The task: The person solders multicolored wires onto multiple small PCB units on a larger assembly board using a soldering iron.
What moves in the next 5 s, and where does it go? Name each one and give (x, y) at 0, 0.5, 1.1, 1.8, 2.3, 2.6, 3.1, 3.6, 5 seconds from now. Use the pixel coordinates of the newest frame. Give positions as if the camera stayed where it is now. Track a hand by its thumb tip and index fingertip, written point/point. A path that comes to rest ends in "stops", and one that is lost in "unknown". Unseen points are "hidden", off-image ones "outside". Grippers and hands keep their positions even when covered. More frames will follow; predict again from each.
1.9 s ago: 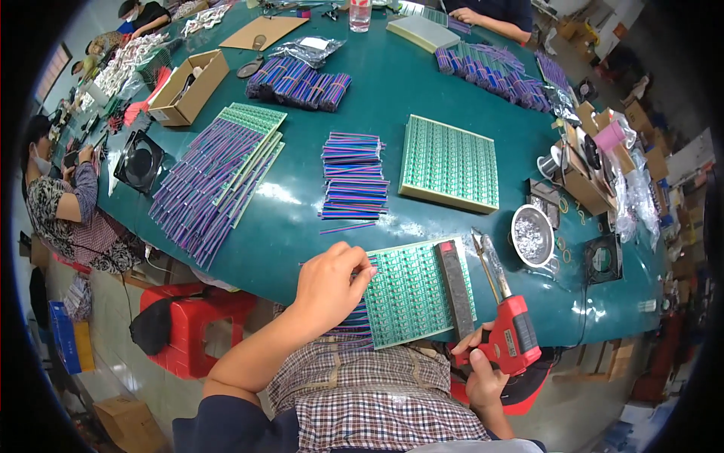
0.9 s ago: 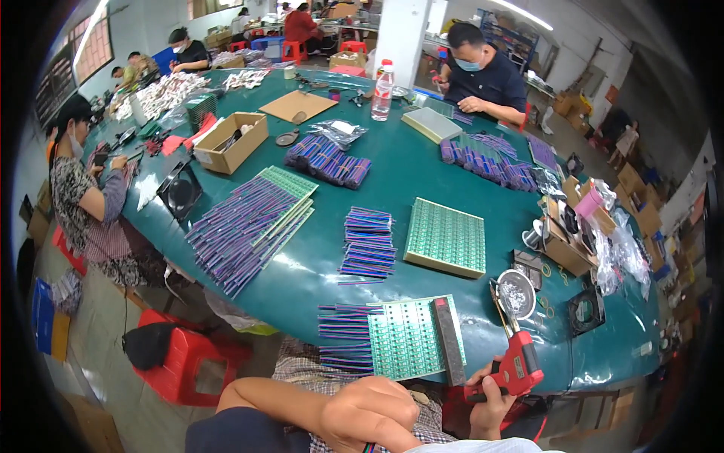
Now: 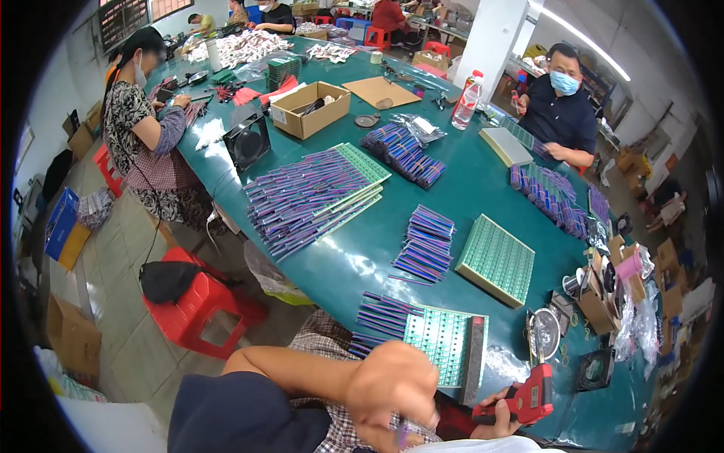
red soldering gun: (534, 391) (529, 391) (504, 398) (484, 396) (480, 392) (488, 391) (486, 399) stops
multicolored ribbon wire: (402, 434) (427, 275) (417, 307) (424, 312) stops
left hand: (420, 420)/(429, 417) (424, 275)/(420, 277) (427, 308)/(417, 304) (418, 313)/(410, 311) stops
right hand: (500, 399)/(521, 384) (491, 405)/(507, 385) (467, 413)/(481, 395) (452, 409)/(457, 401) (450, 404)/(453, 405) (455, 404)/(458, 401) (451, 412)/(456, 406) (452, 408)/(456, 408) (453, 412)/(455, 412)

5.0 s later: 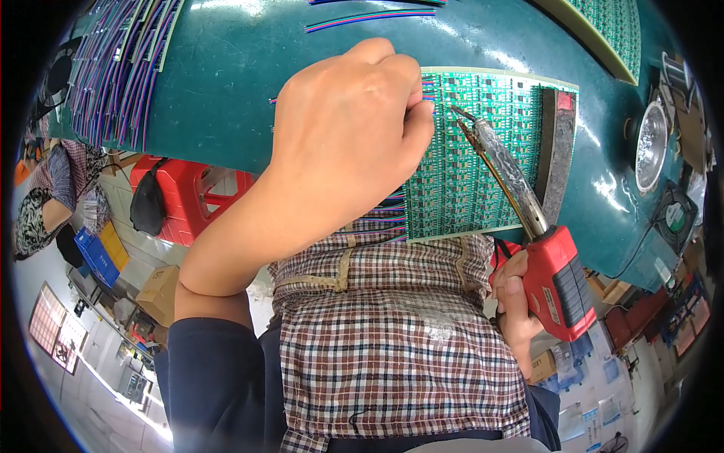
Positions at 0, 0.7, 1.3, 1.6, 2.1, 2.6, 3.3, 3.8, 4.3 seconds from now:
multicolored ribbon wire: (429, 99) (431, 99) (395, 96) (395, 96) hidden hidden hidden hidden hidden
multicolored ribbon wire: (370, 17) (370, 17) (395, 14) (412, 14) (402, 123) (427, 112) stops
left hand: (416, 102)/(394, 104) (413, 104)/(395, 103) (401, 24)/(387, 14) (398, 21)/(385, 7) (413, 119)/(394, 120) (414, 114)/(393, 118) unknown

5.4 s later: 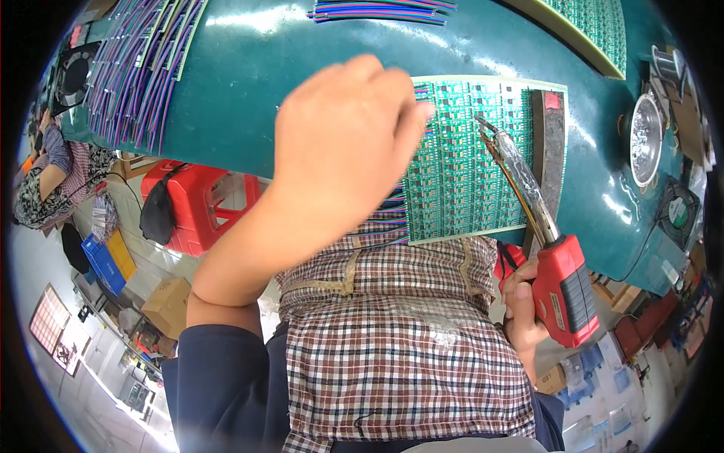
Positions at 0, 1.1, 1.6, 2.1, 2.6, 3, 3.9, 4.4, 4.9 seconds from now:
red soldering gun: (563, 276) (562, 281) (546, 272) (540, 261) (540, 265) (544, 269) (640, 317) (644, 272) (545, 272)
multicolored ribbon wire: hidden (430, 120) (420, 132) (424, 130) (424, 130) (424, 129) (410, 141) (409, 129) (418, 129)
left hand: (409, 101)/(392, 100) (410, 114)/(408, 104) (415, 135)/(394, 139) (416, 132)/(393, 139) (417, 133)/(394, 137) (415, 132)/(394, 138) (406, 145)/(389, 149) (407, 136)/(387, 136) (412, 136)/(391, 136)
right hand: (512, 283)/(516, 276) (515, 286)/(516, 281) (501, 284)/(509, 267) (498, 278)/(497, 278) (500, 279)/(503, 278) (498, 281)/(504, 274) (612, 289)/(619, 279) (615, 261)/(622, 247) (501, 288)/(507, 268)

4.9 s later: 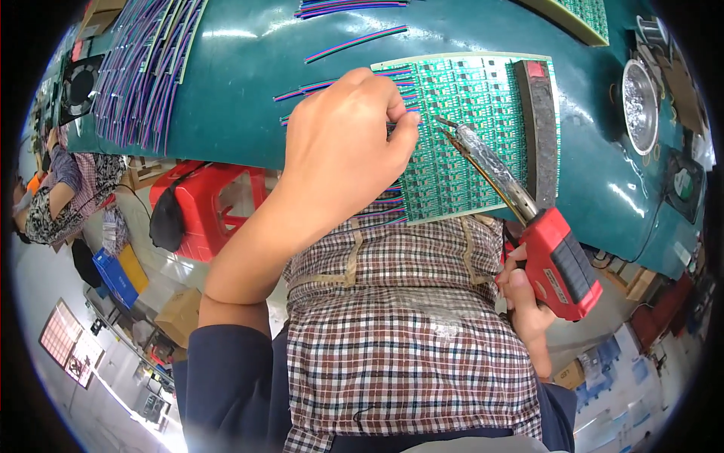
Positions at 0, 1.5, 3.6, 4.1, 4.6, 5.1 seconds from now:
red soldering gun: (554, 250) (548, 248) (627, 193) (631, 196) (635, 200) (634, 168)
green PCB panel with attached wires: (469, 136) (469, 136) (469, 136) (469, 136) (469, 136) (464, 119)
right hand: (509, 269)/(515, 250) (503, 266)/(505, 269) (607, 204)/(599, 192) (612, 204)/(608, 194) (619, 202)/(614, 190) (618, 173)/(605, 157)

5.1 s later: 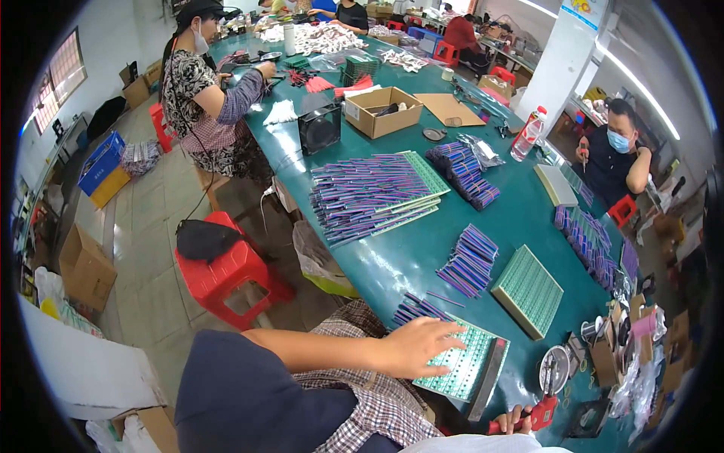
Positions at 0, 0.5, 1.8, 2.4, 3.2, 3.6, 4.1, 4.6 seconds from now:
red soldering gun: (543, 412) (542, 427) (511, 384) (524, 400) (511, 408) (525, 425) (497, 434) (483, 434)
green PCB panel with attached wires: (462, 358) (459, 374) (464, 366) stops
multicolored ribbon wire: (446, 300) (446, 300) (446, 300) (446, 300) (471, 300) (461, 319) (446, 344) (446, 343)
left hand: (445, 369)/(461, 343) (426, 406)/(458, 375) (428, 398)/(462, 366) (449, 355)/(468, 329) (461, 313)/(460, 306) (452, 332)/(448, 325) (447, 347)/(438, 340) (446, 343)/(438, 341)
right hand: (530, 417)/(523, 409) (514, 433)/(528, 419) (483, 384)/(517, 382) (505, 395)/(528, 395) (498, 410)/(515, 407) (500, 420)/(518, 418) (464, 443)/(477, 425) (451, 438)/(455, 433)

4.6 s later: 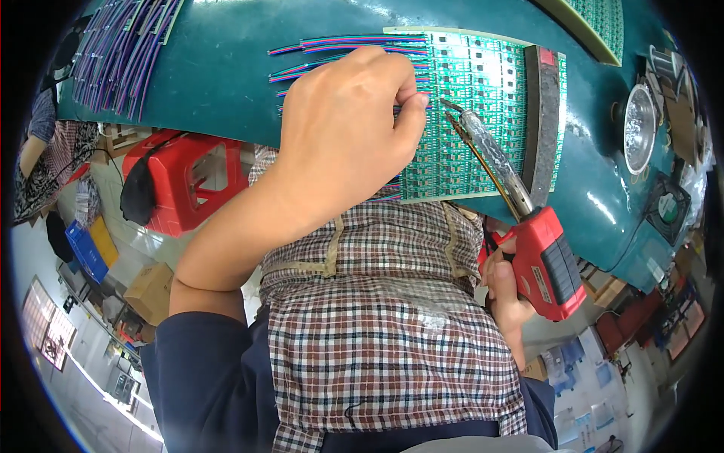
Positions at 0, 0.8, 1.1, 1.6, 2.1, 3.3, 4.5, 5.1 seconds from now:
multicolored ribbon wire: (407, 103) (414, 104) (413, 104) (414, 105) (412, 104) (409, 108) (367, 109) (367, 109)
left hand: (414, 96)/(391, 99) (416, 92)/(393, 100) (415, 93)/(392, 98) (415, 96)/(391, 98) (415, 96)/(391, 98) (420, 102)/(394, 98) (395, 0)/outside outside
right hand: (494, 262)/(501, 243) (499, 260)/(502, 256) (496, 265)/(499, 257) (493, 262)/(499, 261) (494, 267)/(497, 265) (497, 268)/(500, 266) (504, 266)/(512, 250) (503, 268)/(511, 251)

